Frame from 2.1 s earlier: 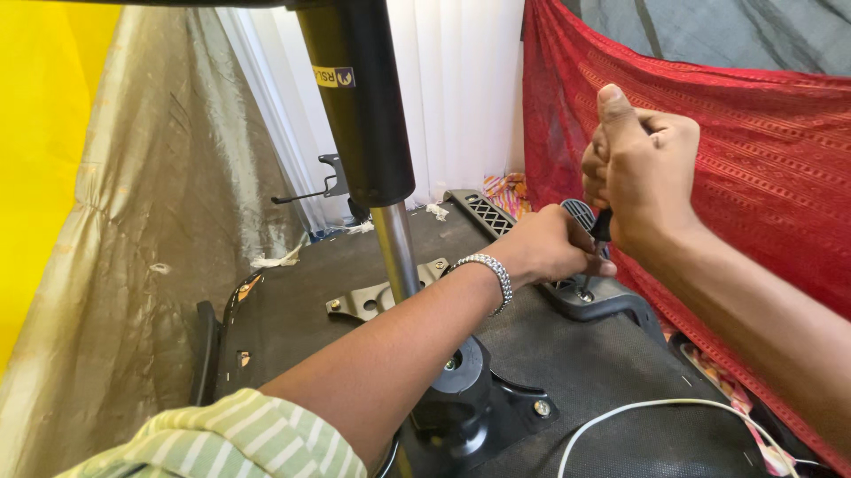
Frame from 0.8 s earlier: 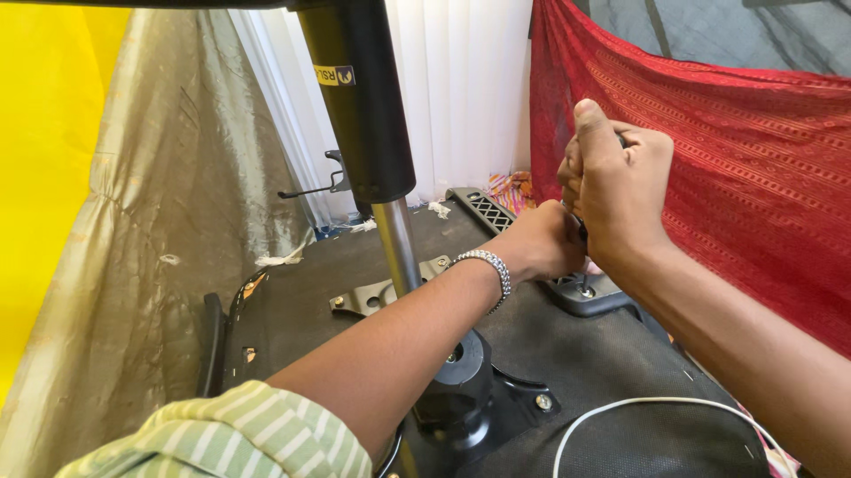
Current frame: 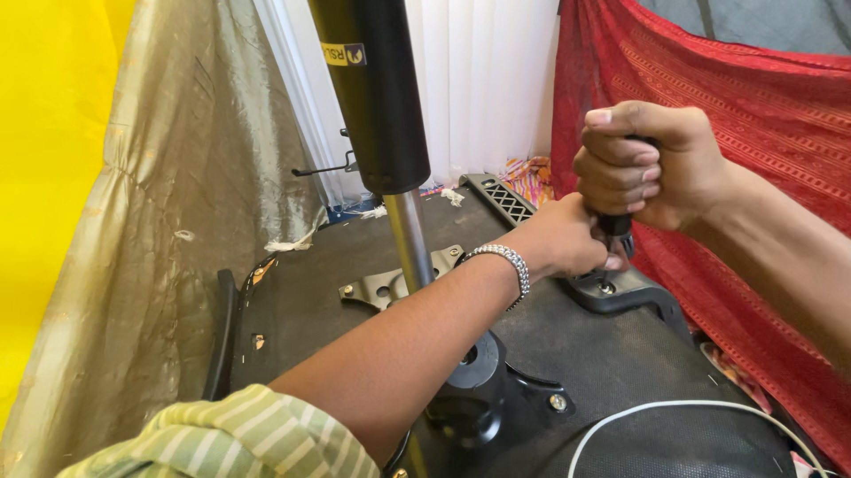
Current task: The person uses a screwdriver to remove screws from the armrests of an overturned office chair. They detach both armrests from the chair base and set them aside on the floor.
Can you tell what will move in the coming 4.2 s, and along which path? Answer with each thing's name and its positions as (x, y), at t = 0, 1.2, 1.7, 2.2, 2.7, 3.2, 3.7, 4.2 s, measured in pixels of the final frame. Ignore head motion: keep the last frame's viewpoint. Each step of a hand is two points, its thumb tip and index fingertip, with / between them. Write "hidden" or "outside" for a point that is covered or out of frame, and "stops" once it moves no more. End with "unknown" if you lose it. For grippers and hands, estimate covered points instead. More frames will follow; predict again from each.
black-handled screwdriver: (614, 222) (634, 268) (826, 379) (845, 399) (649, 236) (503, 341) (589, 414) (548, 298)
overturned black office chair: (459, 339) (479, 346) (455, 336) (470, 343) (469, 352) (451, 344) (422, 346) (450, 334)
left hand: (614, 267)/(606, 249) (445, 177)/(439, 225) (430, 224)/(411, 217) (445, 254)/(381, 246) (456, 298)/(466, 312) (399, 280)/(399, 287) (341, 193)/(399, 163) (415, 134)/(429, 123)
right hand: (600, 113)/(656, 152) (573, 283)/(613, 191) (586, 318)/(629, 278) (586, 317)/(629, 268) (602, 258)/(630, 241) (435, 379)/(430, 319) (412, 413)/(407, 311) (490, 343)/(468, 266)

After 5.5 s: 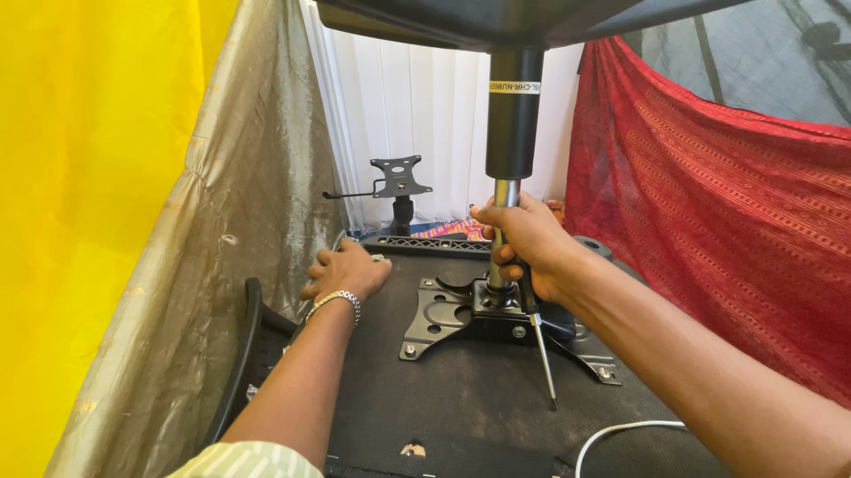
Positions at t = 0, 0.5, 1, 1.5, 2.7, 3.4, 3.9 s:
black-handled screwdriver: (529, 301) (531, 296) (546, 266) (545, 266) (548, 283) (546, 292) (581, 289)
overturned black office chair: (495, 319) (493, 321) (504, 312) (516, 310) (511, 320) (496, 341) (515, 380)
left hand: (388, 265)/(342, 248) (357, 289)/(322, 296) (409, 358)/(333, 369) (370, 292)/(337, 277) (418, 318)/(381, 317) (388, 334)/(373, 354) (392, 340)/(377, 364)
right hand: (475, 211)/(490, 215) (473, 215)/(487, 213) (496, 197)/(506, 197) (511, 195)/(520, 191) (505, 209)/(513, 199) (492, 205)/(492, 206) (538, 128)/(572, 156)

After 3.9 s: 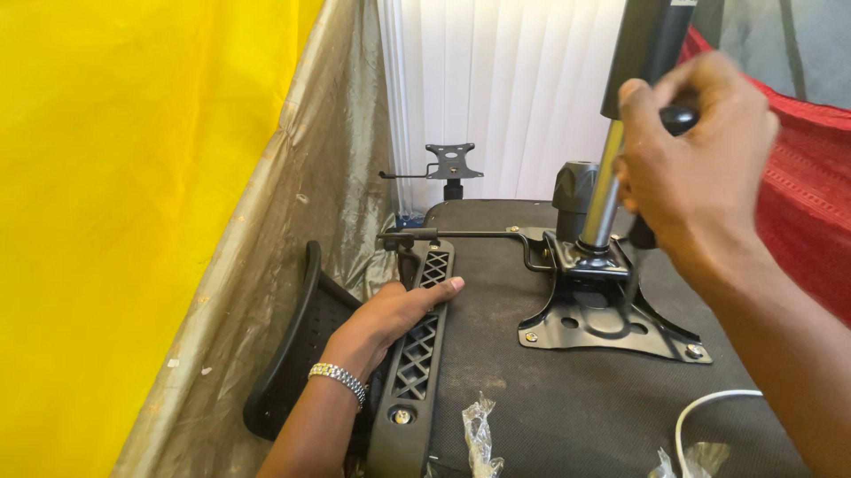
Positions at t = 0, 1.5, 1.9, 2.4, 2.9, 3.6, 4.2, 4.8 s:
black-handled screwdriver: (645, 228) (428, 331) (429, 325) (429, 315) (426, 321) (427, 336) (408, 396) (420, 380)
overturned black office chair: (585, 292) outside stops
left hand: (459, 284)/(436, 313) (420, 450)/(421, 437) (432, 425)/(435, 416) (426, 417)/(430, 415) (425, 414)/(432, 413) (471, 427)/(404, 344) (447, 413)/(458, 354) (438, 413)/(449, 355)
right hand: (623, 88)/(648, 115) (343, 317)/(365, 121) (415, 219)/(353, 151) (466, 165)/(375, 154) (429, 196)/(384, 173) (405, 108)/(430, 207) (351, 172)/(387, 252) (358, 152)/(376, 241)

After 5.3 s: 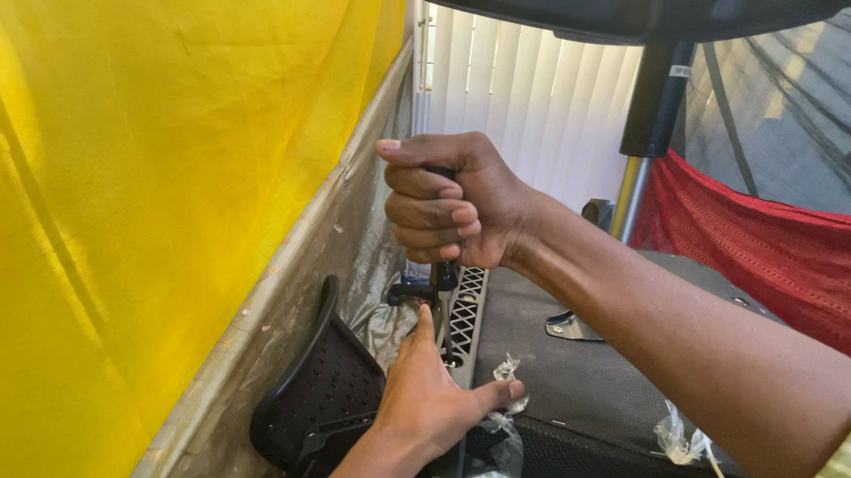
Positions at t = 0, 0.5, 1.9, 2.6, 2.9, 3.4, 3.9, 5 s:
black-handled screwdriver: (445, 272) (449, 266) (465, 253) (492, 215) (486, 216) (479, 218) (465, 212) (453, 214)
left hand: (517, 392)/(412, 303) (497, 379)/(447, 310) (490, 372)/(428, 310) (480, 310)/(445, 276) (481, 312)/(449, 278) (464, 287)/(451, 283) (461, 288)/(460, 273) (474, 290)/(451, 269)
right hand: (390, 144)/(466, 192) (426, 111)/(452, 180) (447, 136)/(488, 178) (506, 127)/(519, 154) (497, 130)/(510, 156) (480, 129)/(487, 159) (437, 139)/(411, 115) (443, 177)/(423, 144)

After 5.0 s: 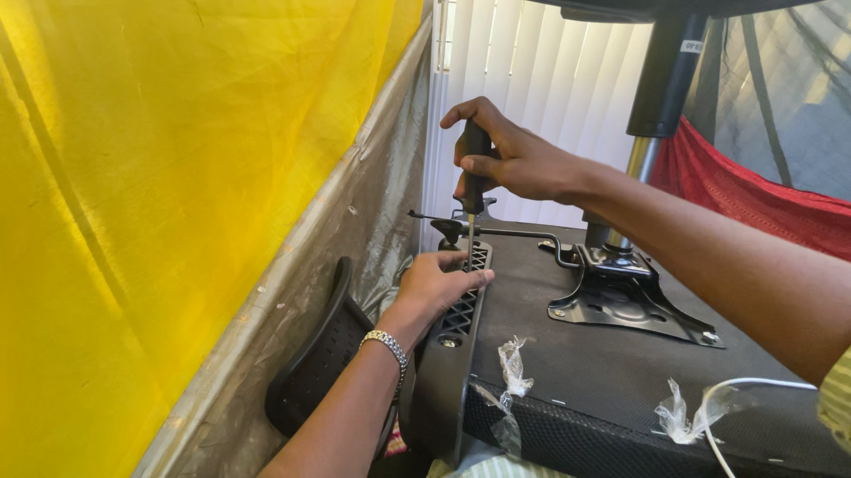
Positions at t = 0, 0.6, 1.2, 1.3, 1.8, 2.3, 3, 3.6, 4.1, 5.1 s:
black-handled screwdriver: (473, 199) (480, 200) (483, 204) (486, 205) (487, 202) (463, 206) (637, 217) (614, 263) (675, 241) (609, 281)
overturned black office chair: (614, 289) (614, 289) (614, 289) (614, 289) (614, 289) (614, 289) (642, 304) (644, 335) (658, 314) (636, 316)
left hand: (493, 278)/(470, 255) (473, 276)/(467, 266) (479, 272)/(468, 267) (479, 273)/(467, 267) (475, 269)/(470, 263) (478, 273)/(461, 269) (493, 291)/(462, 280) (492, 274)/(466, 273) (509, 287)/(461, 270) (503, 301)/(487, 321)
right hand: (464, 161)/(445, 127) (481, 171)/(457, 141) (461, 178)/(491, 149) (465, 172)/(485, 142) (483, 169)/(468, 150) (431, 175)/(446, 131) (608, 225)/(631, 255) (600, 270)/(622, 252) (649, 250)/(670, 253) (603, 294)/(628, 271)

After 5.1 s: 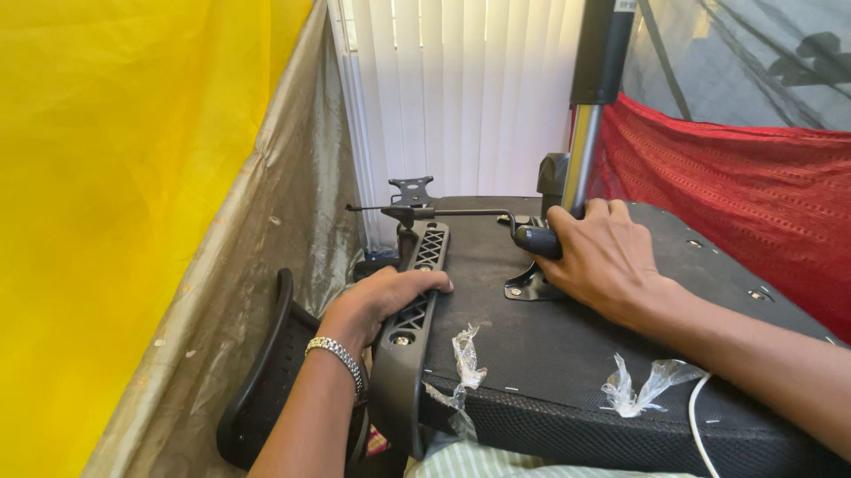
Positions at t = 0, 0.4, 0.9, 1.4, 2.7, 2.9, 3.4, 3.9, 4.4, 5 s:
black-handled screwdriver: (544, 243) (566, 229) (590, 217) (450, 313) (457, 295) (456, 302) (458, 309) (459, 307) (454, 305) (451, 306)
overturned black office chair: (565, 285) (562, 278) (565, 277) (556, 278) (552, 285) (549, 285) (542, 288) (535, 287) (527, 282) (523, 282)
left hand: (444, 283)/(433, 305) (447, 294)/(437, 302) (450, 287)/(432, 296) (442, 303)/(440, 317) (360, 401)/(352, 397) (359, 411)/(351, 409) (344, 432)/(334, 431) (338, 458)/(314, 443) (318, 472)/(294, 457) outside/(293, 460)
right hand: (540, 257)/(561, 229) (543, 231)/(573, 221) (569, 215)/(586, 211) (457, 324)/(441, 295) (442, 314)/(446, 297) (445, 319)/(446, 303) (445, 328)/(447, 307) (444, 328)/(448, 306) (442, 325)/(446, 305) (440, 326)/(441, 307)

